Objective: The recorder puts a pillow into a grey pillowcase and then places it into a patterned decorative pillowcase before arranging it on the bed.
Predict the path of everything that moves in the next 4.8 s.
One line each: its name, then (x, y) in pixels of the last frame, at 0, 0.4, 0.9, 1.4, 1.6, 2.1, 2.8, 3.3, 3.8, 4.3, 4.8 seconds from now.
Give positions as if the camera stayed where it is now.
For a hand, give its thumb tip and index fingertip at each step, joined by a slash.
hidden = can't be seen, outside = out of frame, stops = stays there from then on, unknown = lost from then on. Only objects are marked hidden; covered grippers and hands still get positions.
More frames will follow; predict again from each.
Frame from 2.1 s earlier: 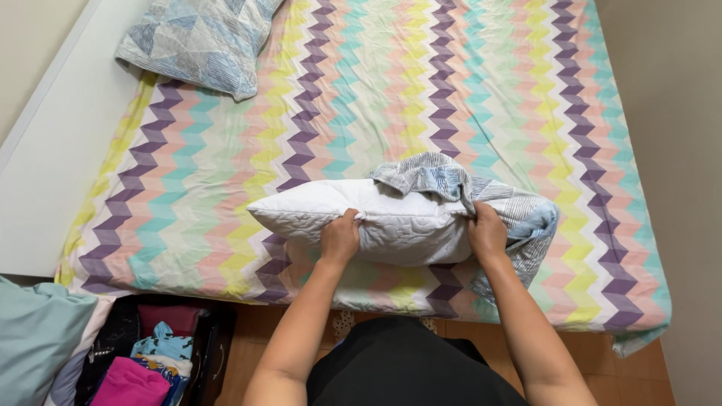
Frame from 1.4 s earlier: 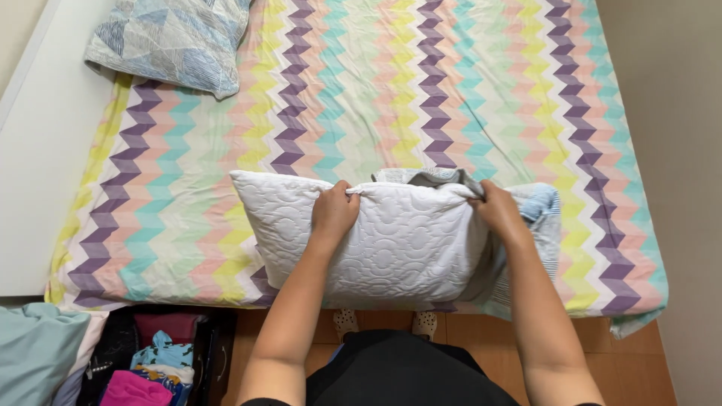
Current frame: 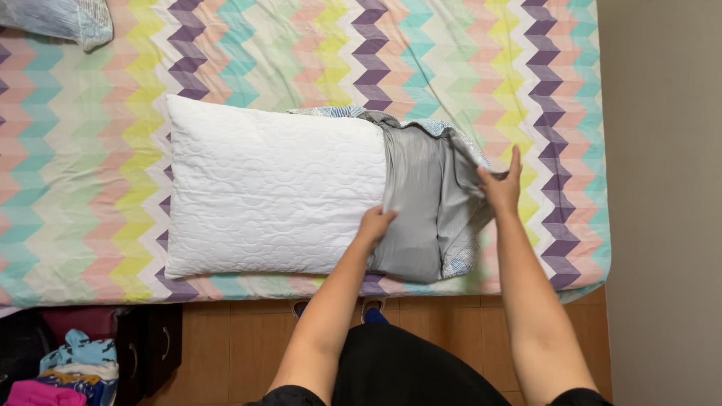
white quilted pillow: (299, 189) (296, 191) (296, 191) (298, 189) (299, 196) (298, 197) (295, 197) (285, 198) (270, 185) (253, 177) (252, 181)
grey and blue patterned pillowcase: (426, 194) (428, 189) (434, 198) (429, 199) (428, 200) (431, 209) (422, 201) (414, 207) (402, 196) (375, 178) (368, 168)
left hand: (394, 211)/(390, 210) (374, 216)/(378, 216) (369, 247)/(372, 242) (355, 223)/(361, 218) (376, 236)/(375, 233) (363, 234)/(371, 227) (357, 228)/(353, 225) (379, 174)/(381, 177) (375, 140)/(371, 145) (355, 109)/(352, 105) (301, 109)/(301, 113)
right hand: (478, 169)/(514, 143) (442, 242)/(475, 233) (521, 212)/(525, 212) (389, 262)/(396, 271) (396, 267)/(399, 271) (438, 238)/(445, 224) (378, 210)/(379, 206) (435, 234)/(426, 225) (421, 156)/(429, 137) (409, 113)/(410, 103) (360, 95)/(385, 96)

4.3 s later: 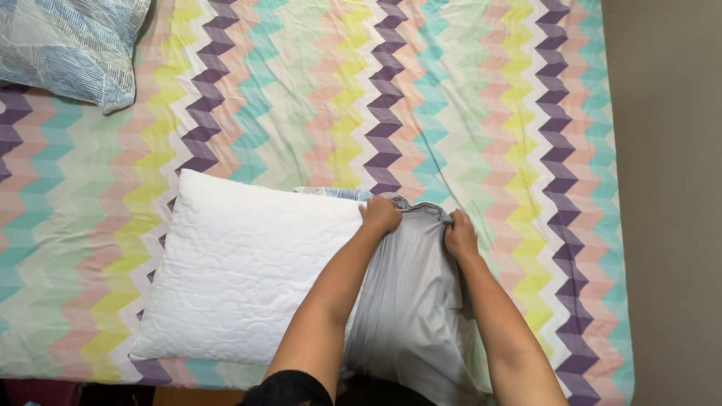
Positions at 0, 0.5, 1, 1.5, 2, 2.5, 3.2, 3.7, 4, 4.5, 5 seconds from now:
white quilted pillow: (282, 276) (280, 276) (279, 278) (294, 268) (301, 249) (295, 245) (298, 256) (251, 295) (242, 342) (277, 307) (269, 299)
grey and blue patterned pillowcase: (408, 288) (401, 274) (407, 281) (402, 266) (412, 245) (404, 244) (408, 249) (399, 313) (421, 358) (422, 318) (416, 315)
left hand: (395, 215)/(391, 208) (338, 203)/(337, 206) (377, 212)/(371, 206) (338, 205)/(337, 195) (380, 276)/(371, 271) (354, 290)/(355, 289) (346, 316)/(345, 308) (297, 325)/(289, 324) (342, 312)/(339, 310) (371, 277)/(365, 279) (349, 303)/(341, 279)
right hand: (450, 222)/(451, 212) (402, 202)/(425, 199) (406, 207)/(410, 216) (393, 267)/(415, 235) (371, 323)/(387, 324) (382, 300)/(385, 321) (402, 282)/(398, 279) (397, 301)/(396, 320) (426, 310)/(420, 316) (382, 318)/(411, 312) (383, 329)/(380, 318)

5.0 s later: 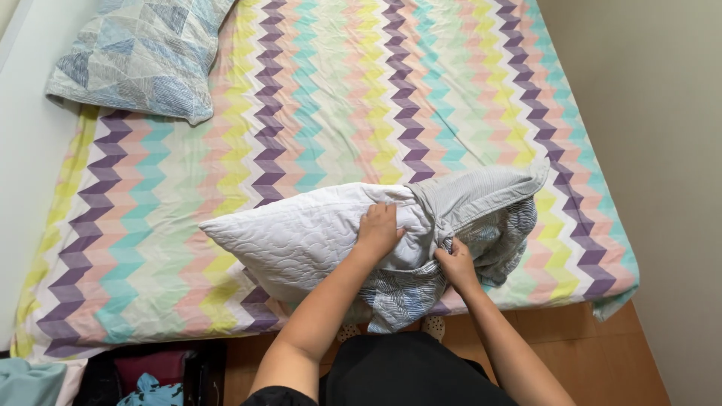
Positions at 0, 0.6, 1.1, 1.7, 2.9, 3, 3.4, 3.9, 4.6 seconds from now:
white quilted pillow: (333, 235) (332, 235) (369, 281) (353, 253) (354, 250) (351, 248) (349, 248) (340, 253) (350, 233)
grey and blue patterned pillowcase: (465, 231) (470, 237) (484, 187) (453, 203) (429, 188) (426, 187) (424, 180) (420, 185) (430, 177)
left hand: (404, 230)/(395, 210) (414, 221)/(420, 213) (406, 207)/(405, 207) (403, 237)/(408, 240) (453, 225)/(446, 230) (441, 215)/(435, 218) (417, 206)/(416, 208) (418, 229)/(418, 228) (407, 229)/(410, 230)
right hand: (437, 249)/(432, 241) (416, 245)/(406, 236) (423, 219)/(417, 211) (420, 234)/(418, 225) (464, 245)/(486, 237) (440, 270)/(462, 258) (498, 220)/(495, 217) (447, 246)/(457, 253) (461, 226)/(476, 205)

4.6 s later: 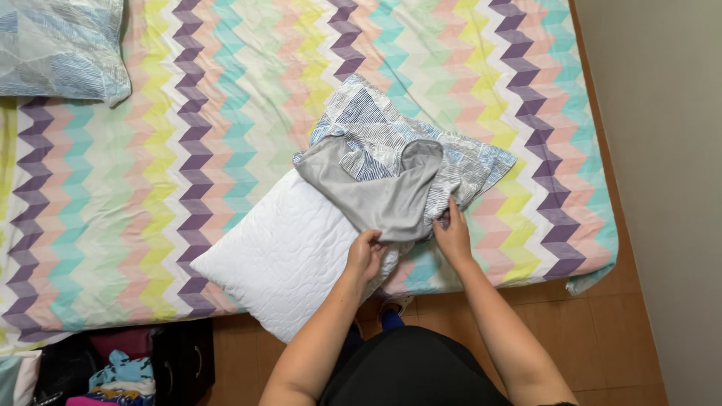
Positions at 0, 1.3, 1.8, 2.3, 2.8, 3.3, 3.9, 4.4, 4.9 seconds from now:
white quilted pillow: (310, 242) (314, 253) (319, 260) (318, 267) (332, 274) (342, 277) (333, 300) (350, 275) (367, 264)
grey and blue patterned pillowcase: (397, 167) (409, 190) (415, 204) (413, 204) (426, 205) (428, 199) (416, 190) (380, 177) (395, 172)
left hand: (375, 231)/(378, 230) (374, 222)/(378, 217) (345, 300)/(320, 267) (330, 243)/(303, 230) (321, 232)/(288, 215) (338, 238)/(312, 222) (360, 247)/(357, 244) (359, 214)/(359, 199) (380, 275)/(349, 240)
right hand: (435, 222)/(451, 195) (381, 260)/(383, 272) (384, 269)/(383, 267) (364, 267)/(380, 256) (381, 214)/(381, 207) (401, 223)/(399, 201) (341, 236)/(361, 252) (347, 256)/(368, 239) (384, 238)/(389, 233)

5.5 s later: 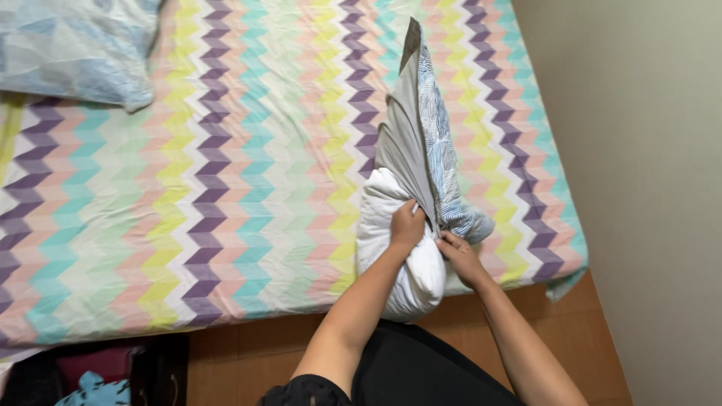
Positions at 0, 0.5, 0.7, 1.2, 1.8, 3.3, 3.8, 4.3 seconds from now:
white quilted pillow: (399, 231) (422, 229) (404, 227) (362, 243) (367, 234) (376, 252) (377, 259) (397, 254)
grey and blue patterned pillowcase: (426, 152) (434, 141) (406, 124) (335, 141) (350, 144) (367, 165) (360, 171) (366, 174)
left hand: (420, 207)/(419, 207) (411, 193)/(409, 177) (398, 196)/(397, 179) (411, 232)/(402, 214) (349, 185)/(351, 180) (386, 225)/(384, 221) (308, 232)/(317, 224) (321, 257)/(319, 244)
right hand: (438, 241)/(433, 235) (437, 225)/(440, 212) (424, 229)/(416, 214) (400, 222)/(398, 223) (418, 232)/(426, 230) (424, 219)/(412, 214) (430, 217)/(416, 215) (382, 247)/(387, 254)

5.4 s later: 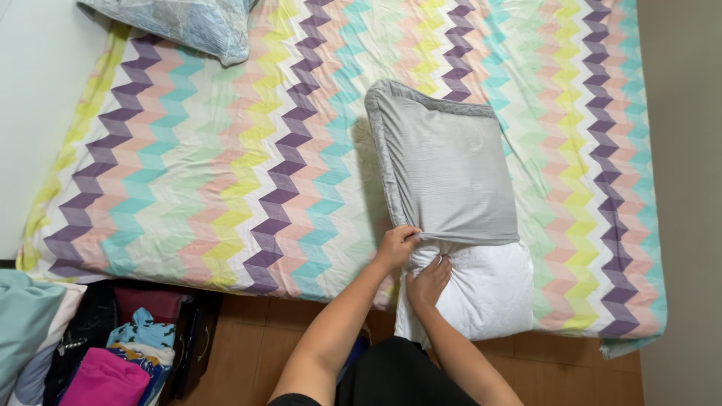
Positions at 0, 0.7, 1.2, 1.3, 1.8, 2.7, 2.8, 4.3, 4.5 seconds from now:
white quilted pillow: (465, 265) (473, 261) (476, 230) (474, 229) (471, 224) (430, 234) (419, 230) (411, 225) (412, 214)
grey and blue patterned pillowcase: (446, 169) (447, 150) (455, 132) (453, 132) (457, 126) (411, 134) (399, 136) (407, 138) (409, 134)
left hand: (418, 238)/(419, 230) (508, 216)/(510, 215) (473, 200)/(469, 198) (465, 200)/(462, 191) (469, 195)/(459, 193) (395, 222)/(382, 218) (380, 217)/(370, 213) (351, 216)/(353, 198) (368, 212)/(360, 203)
right hand: (407, 270)/(442, 254) (490, 225)/(489, 223) (489, 198)/(497, 193) (486, 195)/(494, 190) (484, 189)/(491, 187) (440, 214)/(444, 199) (414, 252)/(422, 212) (402, 249)/(384, 269) (405, 224)/(399, 238)

